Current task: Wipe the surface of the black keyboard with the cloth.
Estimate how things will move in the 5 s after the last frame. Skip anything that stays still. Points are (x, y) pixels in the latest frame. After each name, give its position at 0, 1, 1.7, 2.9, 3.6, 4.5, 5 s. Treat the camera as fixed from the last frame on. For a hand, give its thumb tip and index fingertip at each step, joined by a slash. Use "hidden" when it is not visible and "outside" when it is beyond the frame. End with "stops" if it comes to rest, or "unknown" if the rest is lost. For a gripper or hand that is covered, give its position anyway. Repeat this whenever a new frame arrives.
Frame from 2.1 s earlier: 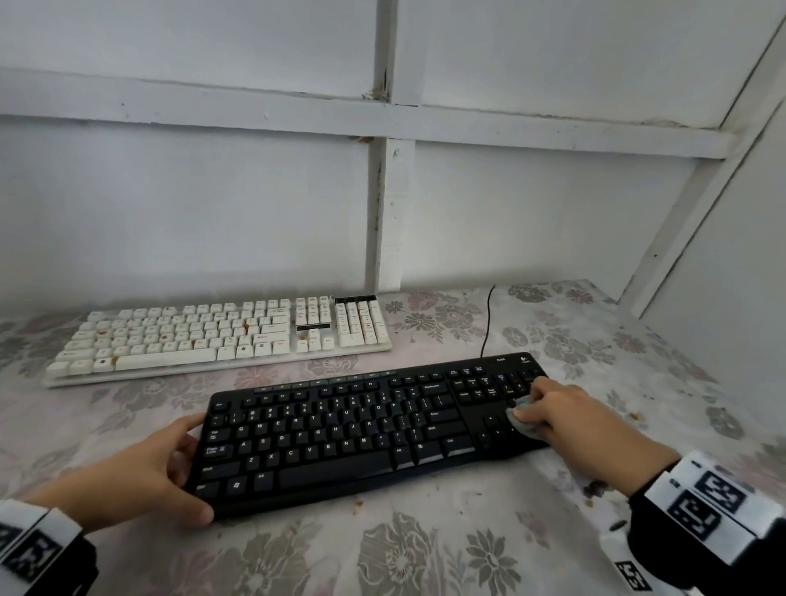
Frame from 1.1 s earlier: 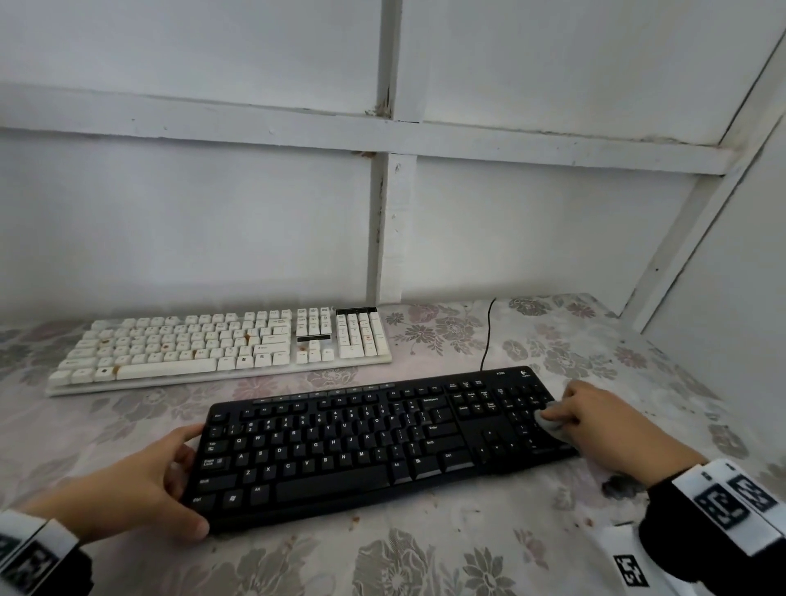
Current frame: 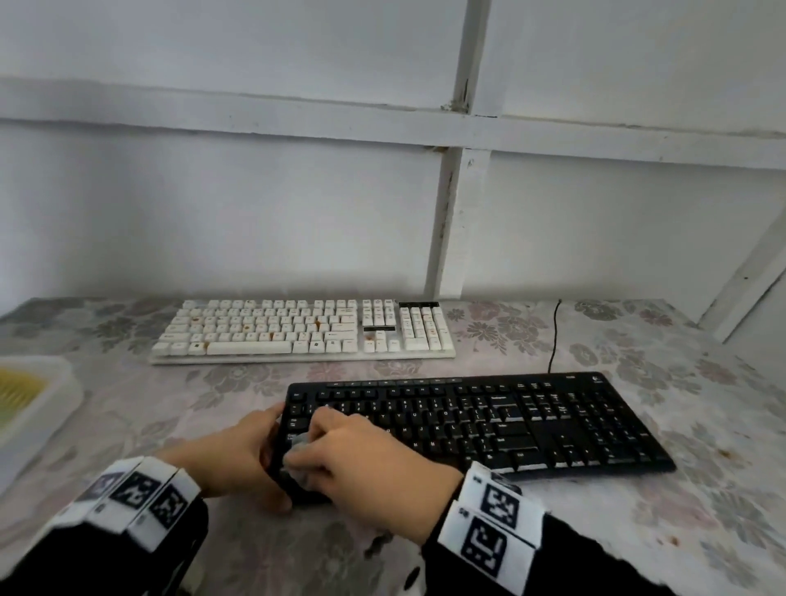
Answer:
black keyboard: (464, 428) (461, 428) (462, 428) (455, 431) (453, 434) stops
gray cloth: (298, 457) (300, 464) (423, 463) (485, 459) (535, 454) (602, 454) (606, 458)
left hand: (288, 508)/(320, 417) (284, 503)/(312, 412) (286, 506)/(308, 406) (284, 511)/(306, 407) (285, 526)/(306, 405) (282, 510)/(305, 409) (282, 529)/(307, 412)
right hand: (306, 465)/(297, 473) (309, 470)/(298, 480) (415, 466)/(435, 463) (482, 461)/(490, 466) (528, 448)/(553, 459) (587, 444)/(619, 458) (608, 457)/(629, 467)

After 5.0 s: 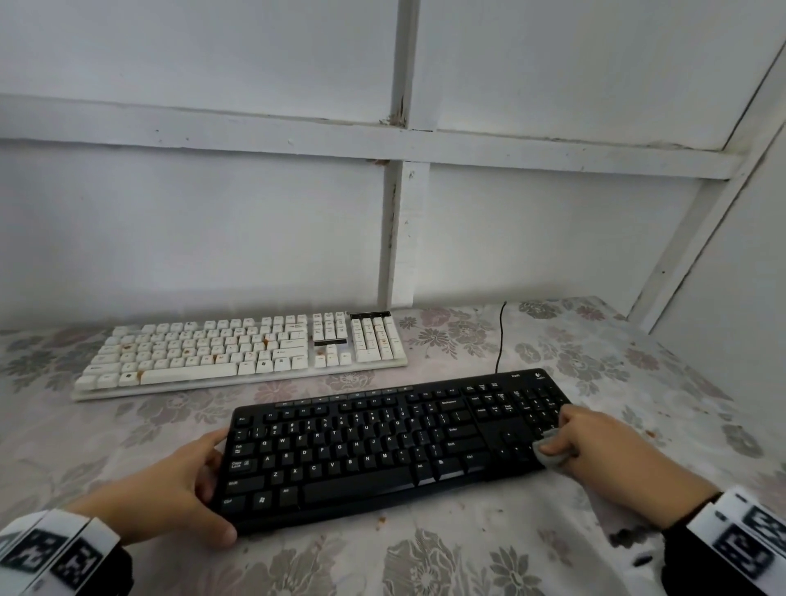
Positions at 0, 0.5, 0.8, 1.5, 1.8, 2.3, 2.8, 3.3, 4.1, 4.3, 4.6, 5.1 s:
black keyboard: (400, 444) (398, 446) (395, 444) (393, 447) (391, 447) (390, 446) (393, 447) (392, 449) (393, 447) (393, 446) (401, 438) (430, 431)
gray cloth: (549, 451) (543, 450) (554, 447) (506, 449) (560, 445) (560, 440) (611, 431) (556, 385) (610, 447) (622, 463) (582, 431) (341, 446)
right hand: (550, 449)/(569, 457) (535, 444)/(551, 456) (549, 454)/(548, 459) (502, 447)/(520, 465) (554, 448)/(573, 458) (559, 444)/(570, 447) (622, 448)/(605, 438) (556, 386)/(540, 366) (613, 454)/(624, 463) (623, 463)/(614, 471) (577, 427)/(577, 434) (308, 437)/(275, 412)

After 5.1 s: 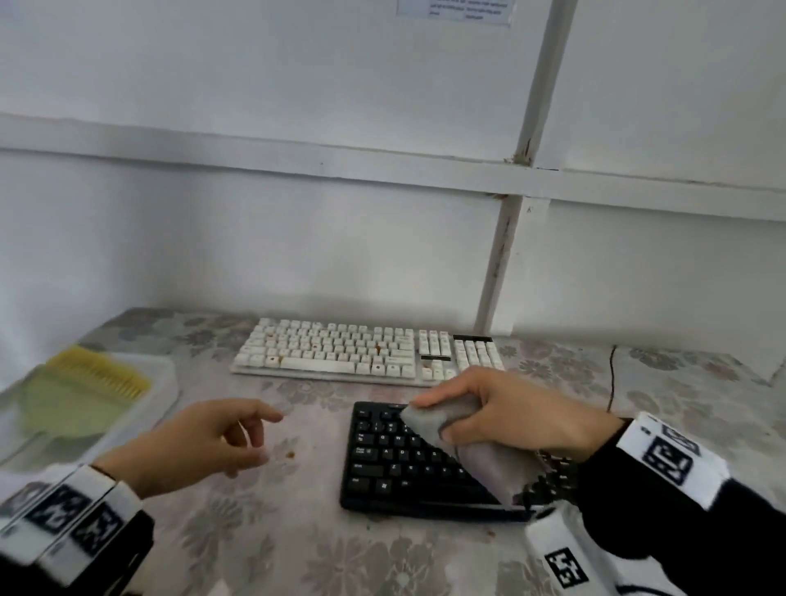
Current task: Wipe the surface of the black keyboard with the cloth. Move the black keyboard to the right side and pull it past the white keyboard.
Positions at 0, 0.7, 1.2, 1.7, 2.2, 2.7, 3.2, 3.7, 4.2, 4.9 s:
black keyboard: (528, 465) (528, 465) (528, 465) (528, 465) (528, 465) (528, 465) (528, 465) (490, 465) (493, 465) (599, 457)
gray cloth: (473, 445) (159, 388) (70, 416) (83, 448) (76, 446) (59, 448) hidden hidden hidden hidden
green hand brush with yellow bristles: (76, 396) (64, 395) outside (12, 357) (60, 385) (77, 393) (88, 374) stops
left hand: (278, 467)/(284, 426) (35, 395)/(60, 371) outside/(20, 308) (13, 340)/(26, 320) (15, 380)/(45, 359) (32, 389)/(55, 368) (219, 384)/(231, 348) (390, 466)/(372, 408) (382, 523)/(392, 450) (520, 507)/(504, 448)
right hand: (435, 433)/(406, 405) (154, 371)/(165, 343) (92, 384)/(93, 398) (104, 407)/(131, 389) (102, 413)/(144, 405) (114, 415)/(164, 396) (499, 432)/(515, 400) (657, 507)/(650, 448) (667, 529)/(652, 456) outside/(757, 465)

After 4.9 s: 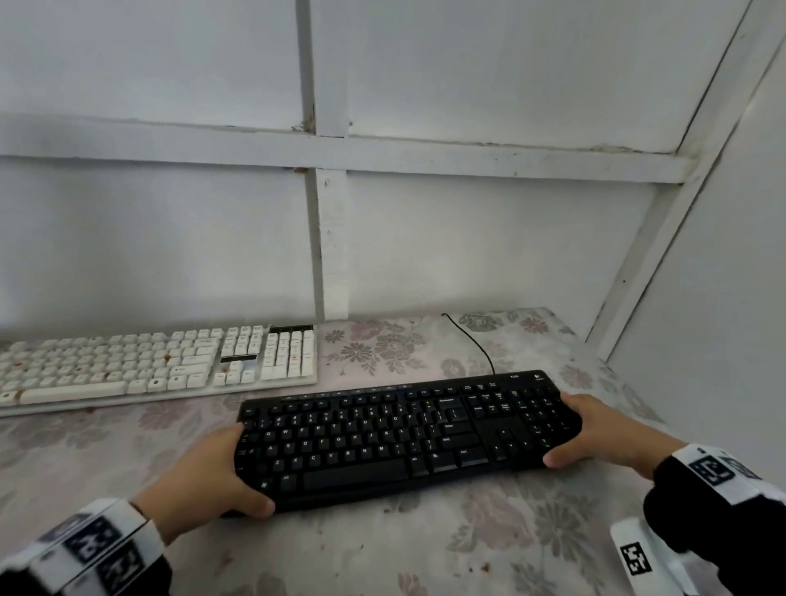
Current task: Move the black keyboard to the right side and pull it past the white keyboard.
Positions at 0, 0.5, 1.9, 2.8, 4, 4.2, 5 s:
black keyboard: (405, 434) (472, 398) (445, 351) (476, 338) stops
white keyboard: (154, 365) (154, 365) (154, 365) (176, 364) (158, 418) (161, 446) (231, 467)
left hand: (276, 518)/(274, 453) (386, 444)/(370, 393) (360, 368)/(343, 354) (33, 410)/(8, 373) outside outside outside
right hand: (549, 476)/(537, 414) (608, 422)/(589, 385) (545, 365)/(560, 353) (270, 368)/(282, 347) (259, 431)/(269, 396) (267, 472)/(287, 424) (345, 527)/(363, 476)

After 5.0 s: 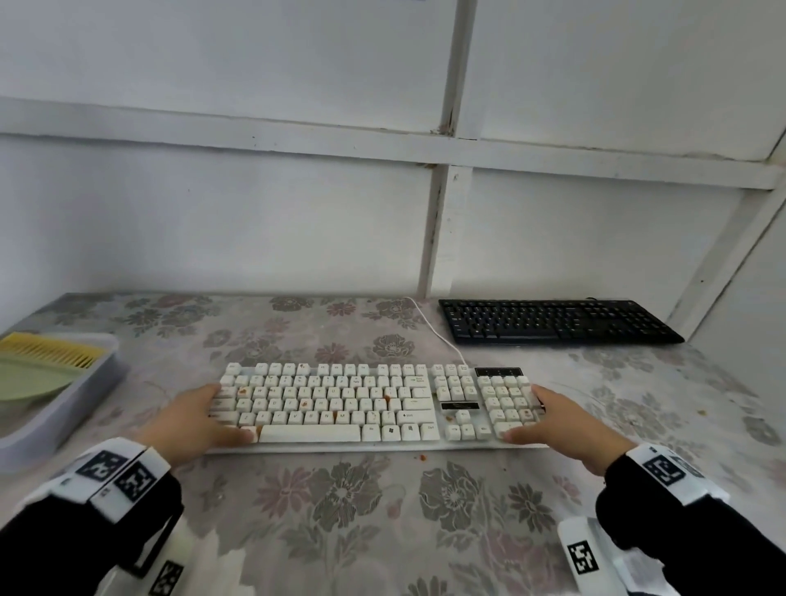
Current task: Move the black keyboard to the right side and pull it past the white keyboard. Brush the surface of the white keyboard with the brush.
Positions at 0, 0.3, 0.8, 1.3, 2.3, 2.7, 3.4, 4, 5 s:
white keyboard: (375, 404) (394, 403) (437, 409) (437, 409) (437, 409) (390, 412) (381, 422) (382, 418) (384, 410)
green hand brush with yellow bristles: (34, 369) (34, 369) (34, 369) (15, 377) (238, 288) (484, 331) (541, 381) (543, 370) (569, 371)
left hand: (257, 442)/(225, 391) (271, 431)/(238, 378) (72, 391)/(59, 332) outside (112, 372)/(106, 262) (266, 426)/(252, 350) (229, 465)/(250, 397) (234, 465)/(240, 372) (237, 461)/(242, 363)
right hand: (503, 440)/(508, 407) (523, 441)/(523, 410) (188, 357)/(197, 326) outside (260, 259)/(256, 257) (506, 303)/(510, 304) (563, 358)/(554, 358) (568, 352)/(560, 351) (594, 351)/(594, 349)

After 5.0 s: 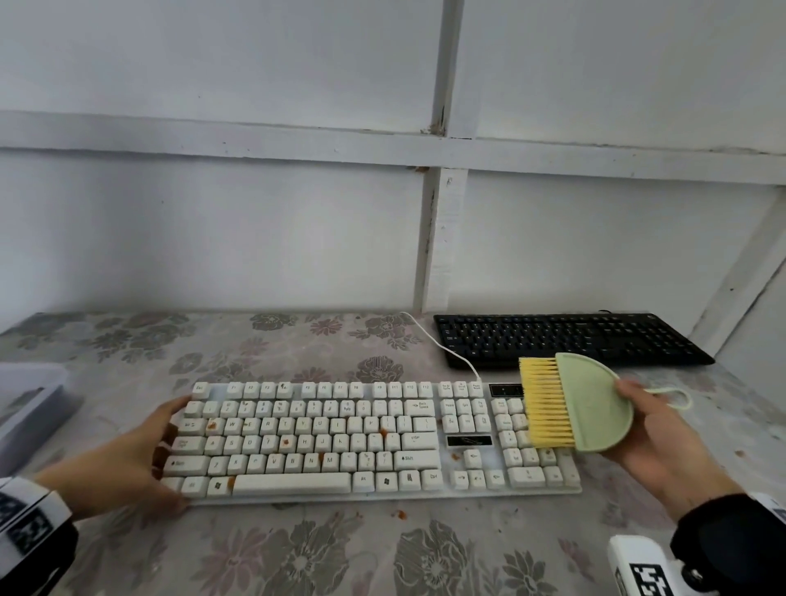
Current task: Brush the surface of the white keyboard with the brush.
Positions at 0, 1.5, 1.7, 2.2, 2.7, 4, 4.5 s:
green hand brush with yellow bristles: (580, 402) (616, 402) (600, 397) (620, 419) (622, 465) (582, 464) (575, 406)
left hand: (184, 518)/(201, 397) (175, 523)/(200, 396) (177, 521)/(201, 399) (171, 522)/(196, 397) (170, 518)/(196, 397) (186, 501)/(195, 391) (179, 517)/(196, 392)
right hand: (609, 381)/(609, 380) (669, 380)/(626, 345) (640, 374)/(607, 344) (648, 389)/(627, 367) (640, 432)/(619, 411) (591, 425)/(566, 405) (589, 377)/(565, 347)

